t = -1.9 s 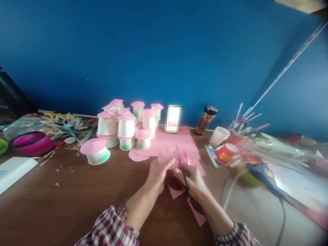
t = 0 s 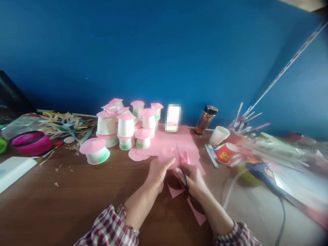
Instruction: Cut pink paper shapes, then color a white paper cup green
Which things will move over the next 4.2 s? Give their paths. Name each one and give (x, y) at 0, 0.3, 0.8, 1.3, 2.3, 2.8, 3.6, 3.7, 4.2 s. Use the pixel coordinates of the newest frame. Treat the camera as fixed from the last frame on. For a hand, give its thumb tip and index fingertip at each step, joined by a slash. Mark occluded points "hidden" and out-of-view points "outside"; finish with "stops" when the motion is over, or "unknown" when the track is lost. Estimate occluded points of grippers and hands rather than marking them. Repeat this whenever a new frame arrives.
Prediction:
right hand: (174, 172)/(179, 176) (174, 171)/(181, 177) (178, 165)/(182, 174) (175, 168)/(177, 174) stops

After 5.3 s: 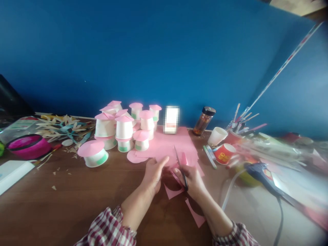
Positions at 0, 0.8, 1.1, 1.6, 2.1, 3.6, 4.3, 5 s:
right hand: (173, 171)/(179, 178) (176, 167)/(176, 174) (175, 168)/(177, 176) (174, 169)/(177, 176) (173, 170)/(179, 178) (178, 166)/(178, 170) (176, 168)/(176, 174) (176, 169)/(176, 176)

